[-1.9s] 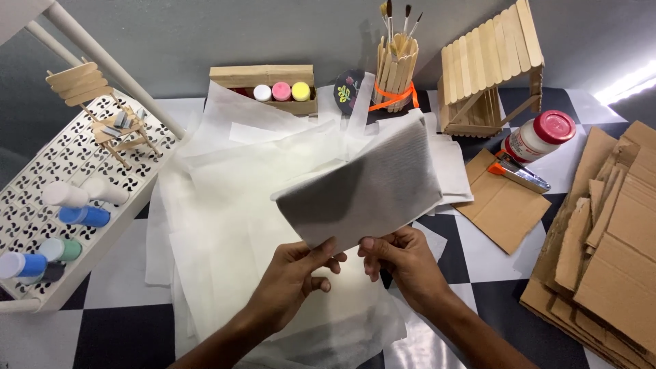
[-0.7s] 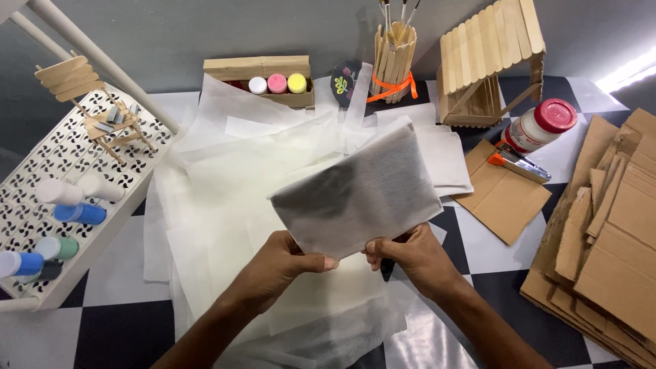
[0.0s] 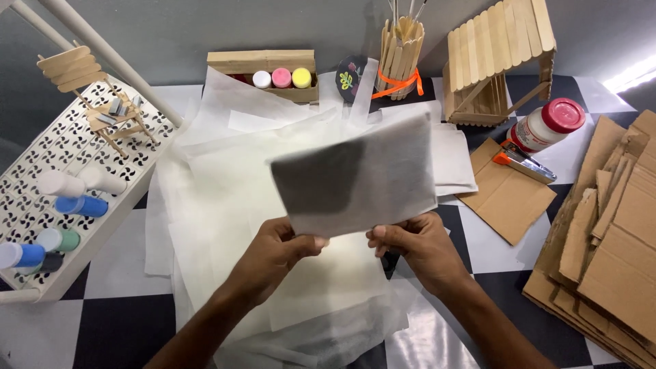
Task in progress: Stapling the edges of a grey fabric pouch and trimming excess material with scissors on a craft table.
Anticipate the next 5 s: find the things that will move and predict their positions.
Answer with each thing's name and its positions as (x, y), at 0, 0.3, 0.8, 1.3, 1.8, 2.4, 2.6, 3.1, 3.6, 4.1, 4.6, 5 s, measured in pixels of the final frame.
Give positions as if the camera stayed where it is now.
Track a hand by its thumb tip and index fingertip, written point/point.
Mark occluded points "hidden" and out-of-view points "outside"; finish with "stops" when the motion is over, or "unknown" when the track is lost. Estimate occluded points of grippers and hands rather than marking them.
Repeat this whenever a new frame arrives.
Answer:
grey fabric pouch: (357, 179) (349, 184) (351, 193) (349, 180) (356, 138) (349, 136) (353, 138) (352, 135) (357, 135) stops
left hand: (324, 243)/(319, 244) (347, 238)/(347, 244) (347, 242)/(339, 259) (356, 221)/(346, 231) (354, 178)/(347, 184) (354, 175)/(344, 176) (354, 179)/(346, 173) (356, 175)/(348, 166) (359, 174)/(351, 173) (353, 175)/(352, 180) (353, 183)/(347, 180) (363, 186)/(353, 176)
right hand: (375, 231)/(373, 235) (362, 239)/(360, 244) (357, 240)/(356, 257) (361, 216)/(354, 226) (358, 177)/(357, 184) (366, 173)/(361, 197) (365, 174)/(358, 193) (359, 176)/(353, 188) (361, 185)/(358, 182) (363, 186)/(363, 183) (363, 186)/(362, 185) (366, 185)/(363, 178)

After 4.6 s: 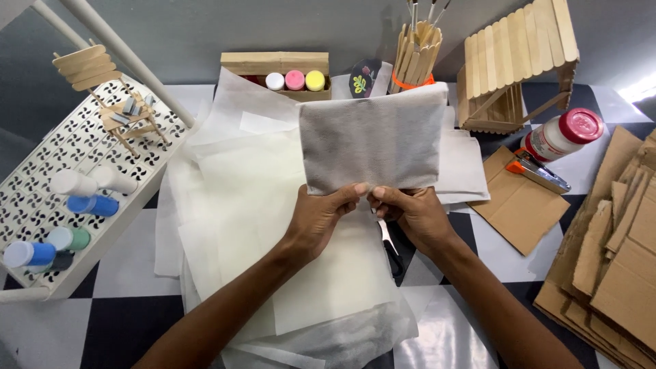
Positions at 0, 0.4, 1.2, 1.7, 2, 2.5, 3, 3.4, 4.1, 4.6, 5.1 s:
grey fabric pouch: (372, 141) (373, 143) (357, 131) (353, 127) (351, 126) (353, 128) (357, 134) (357, 134) (359, 135) stops
orange and metal stapler: (538, 171) (538, 171) (527, 167) (524, 167) (530, 166) (394, 205) (379, 205) stops
left hand: (366, 190)/(359, 186) (377, 193)/(365, 183) (358, 182)/(349, 160) (355, 181)/(347, 174) (353, 180)/(348, 177) (358, 180)/(347, 172) (363, 185)/(352, 179) stops
right hand: (375, 193)/(374, 191) (378, 192)/(375, 185) (535, 190)/(541, 169) (515, 186)/(546, 175) (521, 179)/(548, 181) (401, 204)/(372, 187) (380, 191)/(363, 187) (386, 179)/(367, 191) (379, 186)/(368, 188) (378, 187)/(370, 186) (383, 183)/(373, 188)

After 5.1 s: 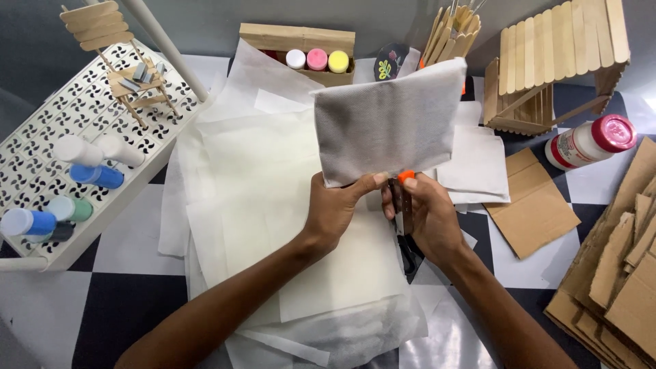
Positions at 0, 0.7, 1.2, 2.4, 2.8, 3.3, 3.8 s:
grey fabric pouch: (387, 124) (373, 112) (389, 120) (370, 137) (371, 133) (362, 129) (365, 130)
orange and metal stapler: (402, 203) (453, 193) (452, 193) (440, 197) (439, 197) (440, 199) (439, 207)
left hand: (387, 174)/(370, 166) (372, 168)/(361, 158) (394, 174)/(384, 169) (402, 185)/(390, 164) (396, 186)/(386, 167) (389, 181)/(377, 167) (392, 185)/(380, 172)
right hand: (406, 177)/(393, 182) (435, 170)/(445, 158) (426, 176)/(436, 158) (409, 182)/(416, 168) (406, 186)/(414, 170) (414, 178)/(418, 170) (409, 188)/(413, 179)

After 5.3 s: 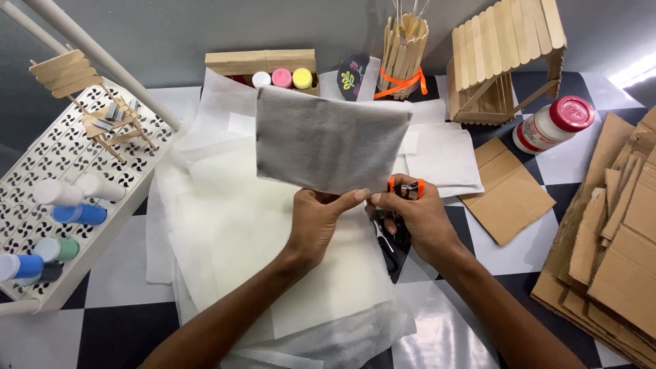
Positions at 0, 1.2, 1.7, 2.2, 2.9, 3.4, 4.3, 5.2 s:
grey fabric pouch: (329, 141) (326, 142) (325, 149) (329, 143) (330, 143) (310, 136) (310, 136) (323, 140)
left hand: (374, 192)/(357, 183) (378, 188)/(353, 176) (373, 191)/(353, 171) (381, 194)/(360, 172) (375, 192)/(354, 170) (354, 188)/(335, 167) (352, 187)/(337, 172) (369, 190)/(347, 170)
right hand: (369, 200)/(375, 192) (373, 195)/(381, 192) (378, 195)/(381, 194) (375, 198)/(379, 187) (372, 198)/(377, 187) (373, 193)/(376, 195) (370, 194)/(380, 179) (375, 192)/(385, 183)

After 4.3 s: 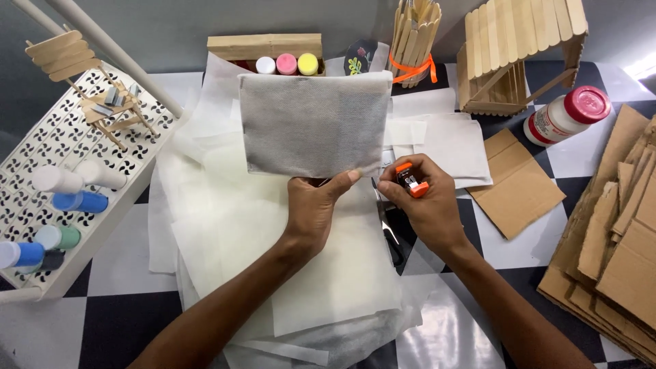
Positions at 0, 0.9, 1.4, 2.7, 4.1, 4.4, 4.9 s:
grey fabric pouch: (315, 125) (328, 129) (333, 130) (329, 134) (317, 127) (317, 127) (323, 128)
orange and metal stapler: (411, 182) (412, 195) (418, 189) (419, 187) (389, 203) stops
left hand: (357, 178)/(341, 162) (375, 182)/(353, 160) (373, 185)/(352, 165) (384, 183)/(371, 180) (372, 179)/(362, 174) (373, 178)/(365, 176) (377, 182)/(367, 175)
right hand: (376, 185)/(387, 170) (382, 184)/(391, 174) (386, 182)/(396, 172) (388, 183)/(395, 175) (391, 174)/(367, 174) (389, 175)/(365, 171) (386, 179)/(366, 173)

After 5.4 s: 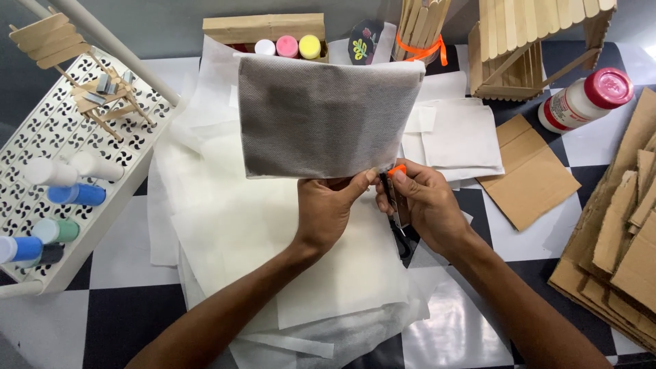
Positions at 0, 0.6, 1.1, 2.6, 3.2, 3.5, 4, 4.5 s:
grey fabric pouch: (327, 118) (328, 121) (333, 130) (375, 103) (391, 105) (406, 106) (405, 107) (412, 103)
orange and metal stapler: (396, 195) (395, 194) (399, 197) (479, 168) (417, 201) (416, 203) (418, 202) (423, 198)
left hand: (391, 173)/(378, 163) (382, 170)/(372, 165) (383, 179)/(375, 166) (334, 147)/(340, 145) (358, 165)/(358, 161) (366, 166)/(369, 157) (384, 175)/(380, 169) (392, 191)/(383, 177)
right hand: (394, 170)/(374, 163) (394, 172)/(376, 165) (396, 173)/(383, 166) (472, 136)/(477, 129) (385, 183)/(390, 173) (384, 184)/(389, 175) (382, 183)/(392, 175) (395, 178)/(405, 172)

